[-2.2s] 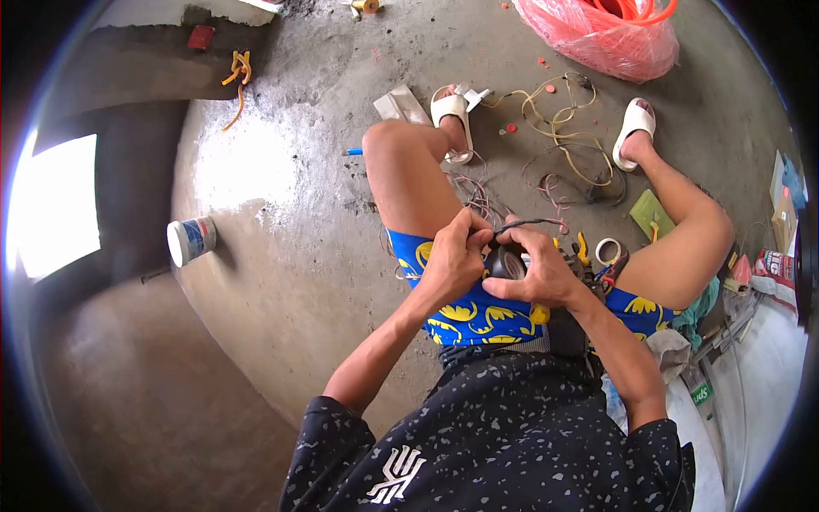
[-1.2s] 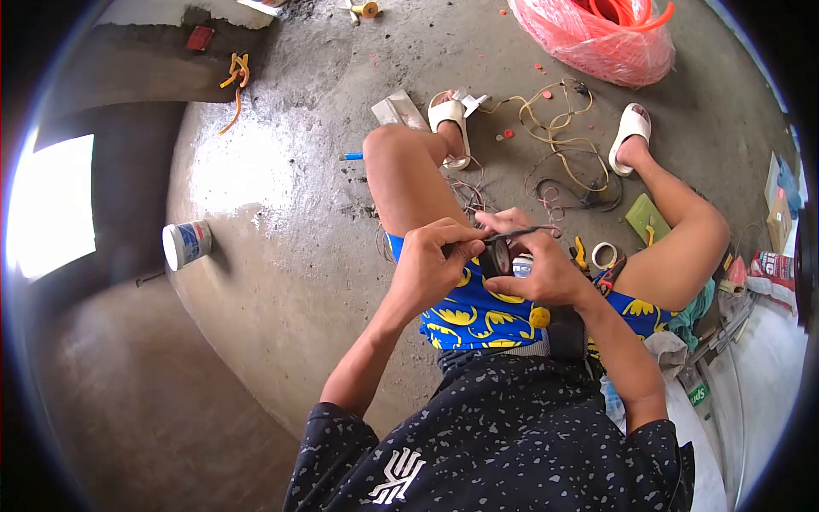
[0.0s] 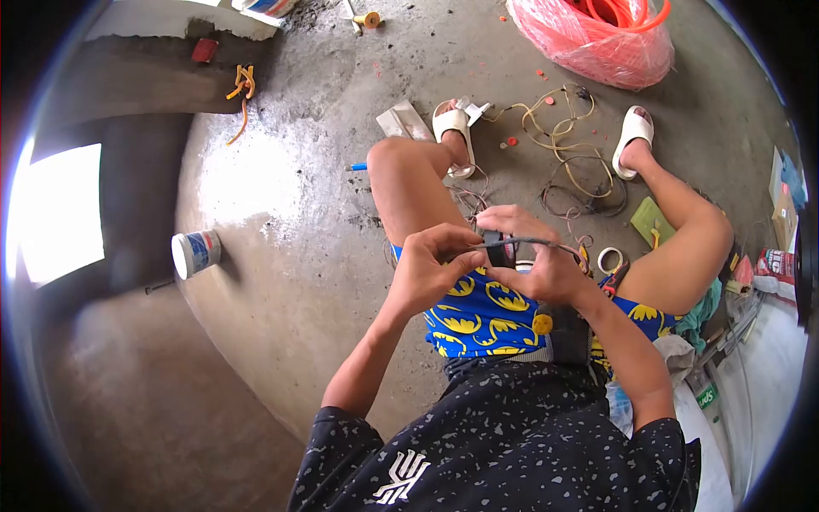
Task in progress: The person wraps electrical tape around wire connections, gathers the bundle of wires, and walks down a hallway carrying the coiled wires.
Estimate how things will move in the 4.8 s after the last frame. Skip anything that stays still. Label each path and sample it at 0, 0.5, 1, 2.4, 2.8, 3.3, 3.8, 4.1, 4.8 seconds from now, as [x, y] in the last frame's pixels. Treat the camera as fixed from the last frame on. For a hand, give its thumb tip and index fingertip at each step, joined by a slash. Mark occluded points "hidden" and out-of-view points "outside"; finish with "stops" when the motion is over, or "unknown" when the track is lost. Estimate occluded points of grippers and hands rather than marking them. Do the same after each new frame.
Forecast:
black electrical tape roll: [499, 248] [509, 262] [493, 220] [496, 206] [520, 255] [545, 312] stops
twisted pink and gray wire with taped splices: [514, 241] [524, 242] [524, 240] [521, 167] [517, 176] [539, 279] [525, 314] [519, 317] [520, 285]
left hand: [483, 252]/[481, 250] [486, 251]/[488, 248] [491, 256]/[485, 257] [487, 185]/[490, 183] [491, 191]/[507, 208] [519, 299]/[521, 299] [511, 326]/[500, 362] [490, 318]/[479, 352] [506, 305]/[515, 279]
right hand: [495, 276]/[481, 224] [498, 285]/[495, 239] [498, 280]/[509, 238] [491, 246]/[497, 209] [524, 358]/[517, 347] [559, 277]/[560, 258] [552, 309]/[552, 300] [547, 305]/[548, 294] [543, 291]/[555, 290]

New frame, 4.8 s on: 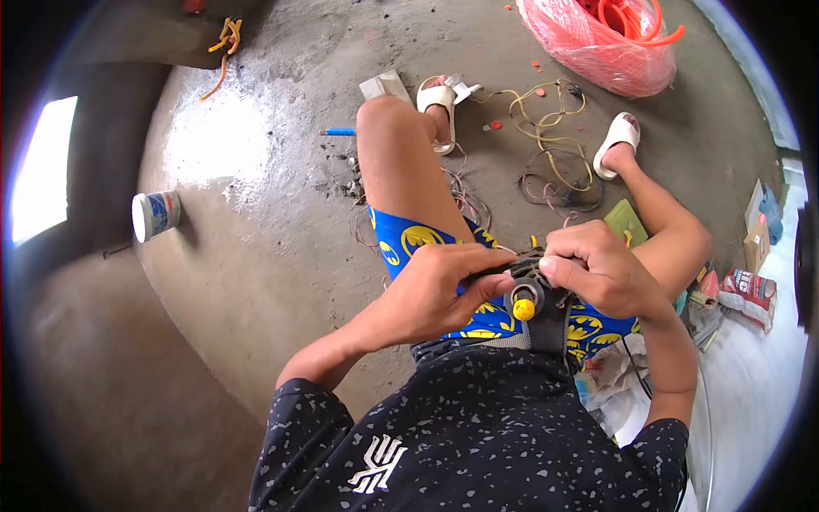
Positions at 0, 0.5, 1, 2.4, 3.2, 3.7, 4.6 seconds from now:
twisted pink and gray wire with taped splices: [522, 262] [505, 249] [505, 281] [550, 255] [559, 260] [586, 244] [516, 224]
left hand: [509, 281]/[516, 256] [408, 268]/[414, 270] [396, 276]/[397, 265] [376, 245]/[376, 242] [538, 269]/[548, 270] [554, 242]/[550, 237] [410, 185]/[414, 228]
right hand: [547, 271]/[555, 271] [603, 252]/[602, 242] [611, 266]/[617, 250] [670, 263]/[674, 252] [643, 239]/[650, 254] [613, 263]/[612, 251] [656, 235]/[660, 224]

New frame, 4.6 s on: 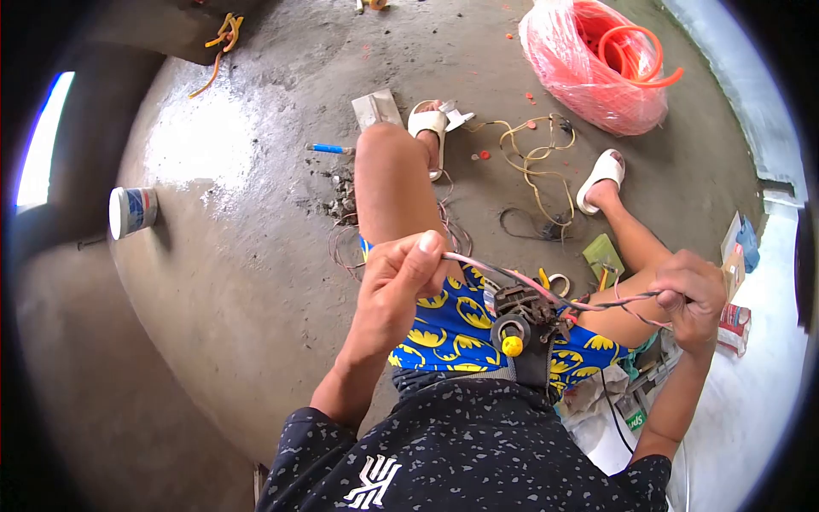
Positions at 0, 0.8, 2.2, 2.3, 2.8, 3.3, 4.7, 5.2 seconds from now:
black electrical tape roll: [511, 334] [511, 334] [511, 334] [511, 334] [508, 334] [523, 338] [483, 276] [484, 286]
twisted pink and gray wire with taped splices: [531, 284] [535, 246] [567, 273] [577, 294] [498, 241] [503, 264] [489, 288] [496, 272]
left hand: [429, 236]/[426, 279] [461, 240]/[463, 232] [514, 263]/[510, 268] [532, 283]/[532, 298] [469, 243]/[484, 261] [492, 284]/[501, 284] [467, 288]/[476, 289] [478, 284]/[481, 256]
right hand: [654, 298]/[656, 283] [641, 276]/[630, 315] [675, 286]/[680, 284] [659, 237]/[664, 234] [522, 358]/[506, 314] [539, 362]/[536, 337] [497, 291]/[493, 302] [496, 301]/[487, 307]

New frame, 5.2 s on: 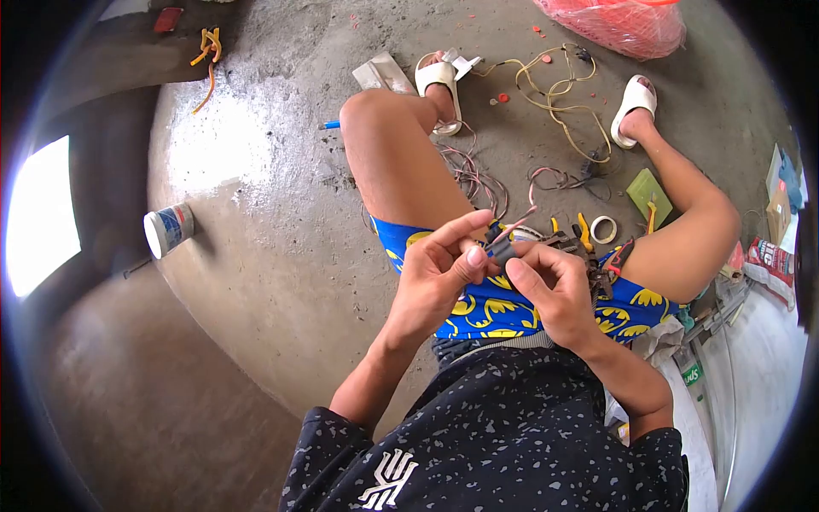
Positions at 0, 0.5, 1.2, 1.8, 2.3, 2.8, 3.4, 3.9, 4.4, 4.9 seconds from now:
black electrical tape roll: [500, 247] [506, 272] [502, 295] [498, 275] [497, 289] [501, 233] [504, 273] [513, 290] [524, 299] [515, 250]
twisted pink and gray wire with taped splices: [507, 232] [503, 234] [492, 261] [487, 244] [493, 250] [521, 237] [502, 249] [492, 254] [506, 258] [500, 235]
left hand: [483, 250]/[489, 214] [471, 238]/[496, 233] [471, 257]/[481, 279] [463, 263]/[467, 235] [461, 263]/[476, 242] [459, 265]/[469, 255] [470, 262]/[491, 248] [483, 283]/[496, 258] [495, 278]/[505, 261] [496, 251]/[512, 267]
right hand: [510, 266]/[504, 271] [510, 270]/[517, 285] [491, 313]/[499, 267] [489, 286]/[492, 260] [494, 280]/[479, 270] [601, 218]/[502, 270] [517, 259]/[520, 247] [515, 249]/[508, 241] [526, 263]/[526, 269] [536, 229]/[538, 241]

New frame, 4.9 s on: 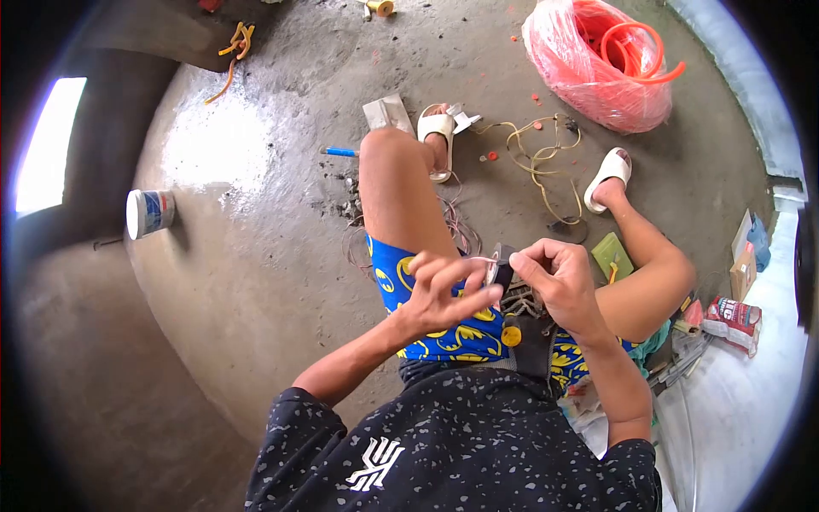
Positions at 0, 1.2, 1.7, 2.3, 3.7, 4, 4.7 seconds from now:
black electrical tape roll: [500, 268] [498, 238] [488, 270] [471, 278] [467, 283] [470, 243] [473, 284]
twisted pink and gray wire with taped splices: [486, 260] [482, 262] [483, 275] [496, 269] [492, 273] [454, 270] [460, 294]
left hand: [479, 277]/[495, 284] [492, 274]/[473, 239] [504, 270]/[507, 260] [445, 259]/[484, 264] [460, 285]/[486, 275] [473, 284]/[457, 246] [487, 278]/[491, 262]
right hand: [515, 257]/[515, 268] [517, 261]/[519, 264] [517, 265]/[511, 258] [493, 256]/[496, 258] [491, 259]/[495, 261] [493, 267]/[490, 272] [494, 277]/[498, 280]

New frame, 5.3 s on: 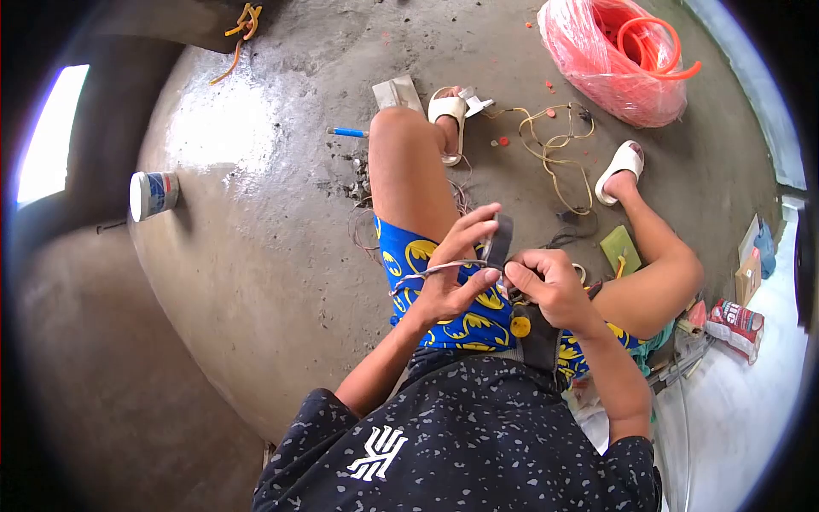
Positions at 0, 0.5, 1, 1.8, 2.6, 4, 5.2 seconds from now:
black electrical tape roll: [498, 242] [487, 246] [530, 318] [568, 373] [514, 266] [551, 279] hidden
twisted pink and gray wire with taped splices: [477, 262] [472, 263] [473, 304] [491, 359] [464, 307] [521, 206] [508, 211]
left hand: [496, 266]/[484, 215] [502, 266]/[501, 245] [503, 382]/[521, 332] [491, 373]/[517, 368] [500, 295]/[503, 274] [491, 199]/[489, 193] [539, 179]/[533, 191]
right hand: [508, 270]/[510, 286] [499, 264]/[498, 276] [521, 297]/[526, 282] [517, 346]/[519, 322] [516, 297]/[521, 314] [539, 251]/[550, 233] [516, 373]/[514, 357]

